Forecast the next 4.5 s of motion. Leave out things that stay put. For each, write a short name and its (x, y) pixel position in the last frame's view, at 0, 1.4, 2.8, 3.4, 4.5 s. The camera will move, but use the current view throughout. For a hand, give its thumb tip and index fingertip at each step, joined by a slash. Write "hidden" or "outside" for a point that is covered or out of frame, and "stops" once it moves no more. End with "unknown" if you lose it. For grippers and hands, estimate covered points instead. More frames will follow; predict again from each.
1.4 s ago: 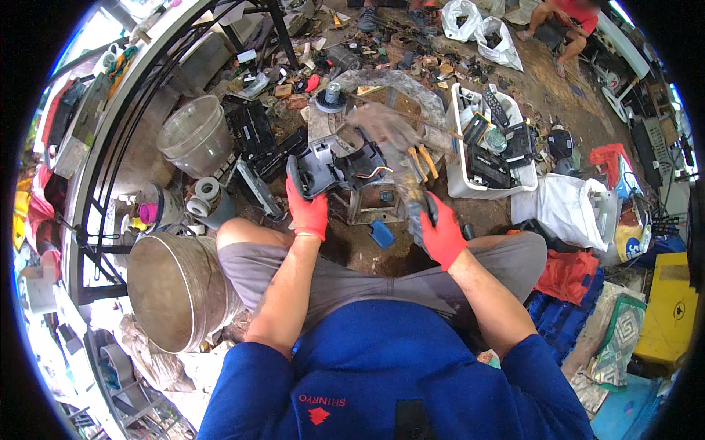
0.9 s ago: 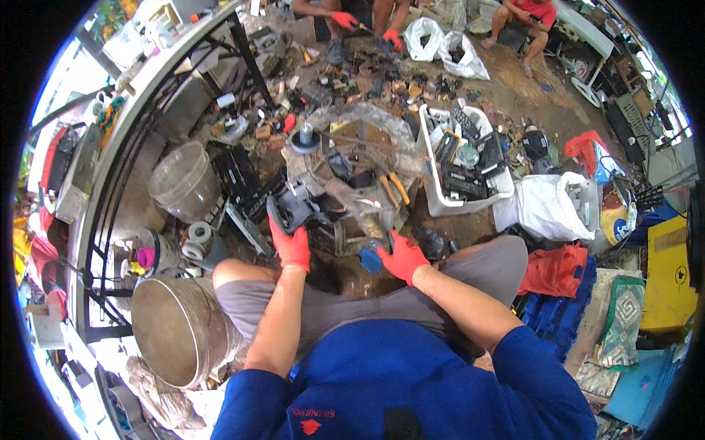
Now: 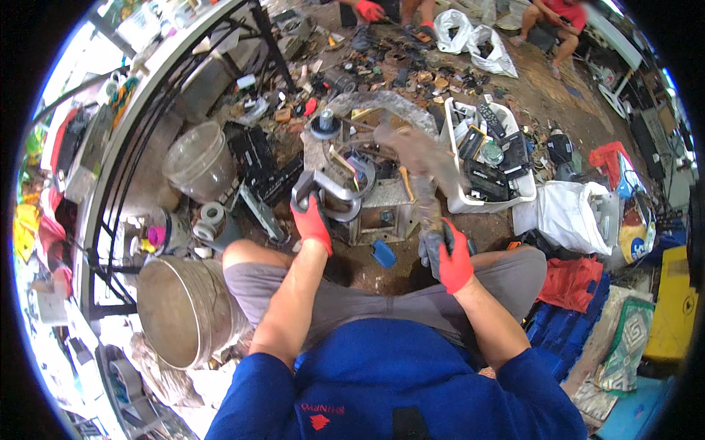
gray plastic appliance housing with handle: (333, 189) (314, 197) (358, 211) (375, 204) (401, 151)
rusty claw hammer: (425, 196) (392, 193) (407, 216) stops
left hand: (313, 195)/(297, 190) (290, 195)/(282, 185) (336, 208)/(338, 196) (361, 240)/(355, 234) (384, 158)/(387, 147)
right hand: (431, 241)/(433, 222) (404, 230)/(421, 204) (374, 271)/(376, 246) (382, 261)/(382, 230) (401, 184)/(404, 164)

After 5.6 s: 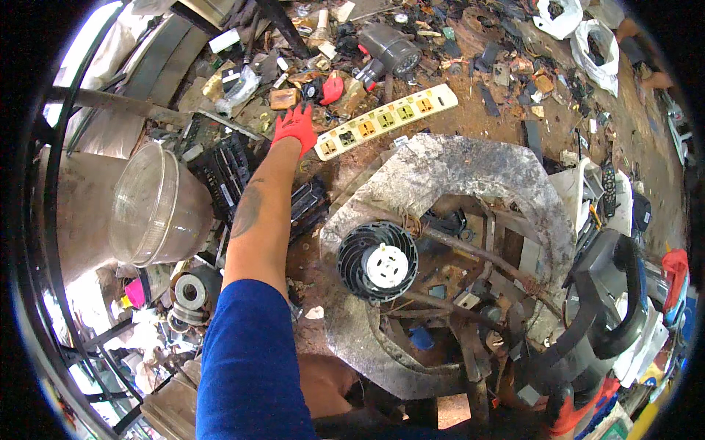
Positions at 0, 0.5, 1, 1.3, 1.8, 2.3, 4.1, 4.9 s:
gray plastic appliance housing with handle: (593, 319) (590, 326) (584, 317) (585, 310) (583, 310) (582, 311) (570, 312) (561, 302)
small rusty brown electrical component: hidden hidden (304, 138) (304, 144) (296, 135) (269, 138) (341, 12) hidden
left hand: (316, 135)/(309, 104) (312, 141)/(314, 114) (303, 163)/(282, 125) (302, 171)/(282, 130) (298, 163)/(272, 126) (257, 136)/(280, 119) (261, 55)/(275, 52) outside/(426, 412)
right hand: (560, 394)/(589, 376) (562, 398)/(594, 378) (558, 391)/(590, 369) (560, 384)/(595, 363) (557, 383)/(591, 361) (552, 386)/(587, 361) (535, 385)/(558, 359) (507, 354)/(548, 323)

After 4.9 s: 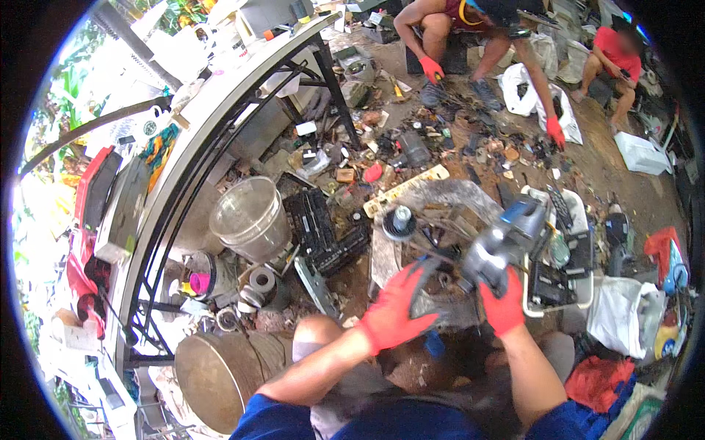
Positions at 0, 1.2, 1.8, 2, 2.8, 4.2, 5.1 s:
gray plastic appliance housing with handle: (501, 244) (459, 318) (437, 352) (429, 321) (442, 344) (428, 314) (397, 315)
left hand: (434, 318)/(423, 265) (439, 356)/(426, 315) (432, 321)/(458, 320) (422, 285)/(439, 289) (442, 314)/(458, 318) (419, 323)/(409, 309) (352, 295)/(375, 302)
right hand: (480, 284)/(502, 263) (455, 364)/(453, 344) (457, 345)/(476, 315) (464, 317)/(476, 278) (460, 344)/(475, 302) (446, 320)/(446, 329) (463, 327)/(463, 298)

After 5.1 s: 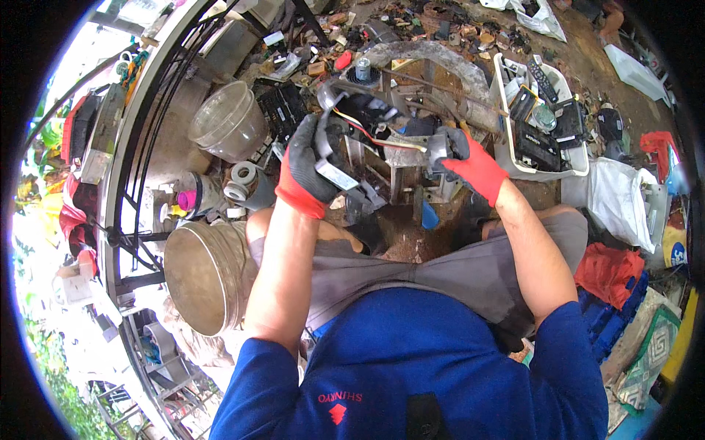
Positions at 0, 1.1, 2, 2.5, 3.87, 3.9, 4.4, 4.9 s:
gray plastic appliance housing with handle: (363, 143) (400, 145) (383, 174) (391, 173) (373, 169) (373, 169) (384, 152) (408, 145)
rusty claw hammer: hidden hidden hidden hidden hidden hidden (455, 243) (519, 181)
left hand: (308, 117)/(330, 116) (363, 157)/(374, 158) (337, 164)/(342, 155) (385, 127)/(386, 130) (347, 174)/(347, 169) (347, 173)/(347, 168) (362, 162)/(359, 155) (383, 169)/(374, 167)
right hand: (443, 163)/(438, 134) (405, 193)/(401, 167) (457, 159)/(458, 144) (421, 171)/(428, 159) (407, 213)/(421, 208) (408, 212)/(420, 207) (438, 227)/(438, 236) (529, 290)/(522, 239)

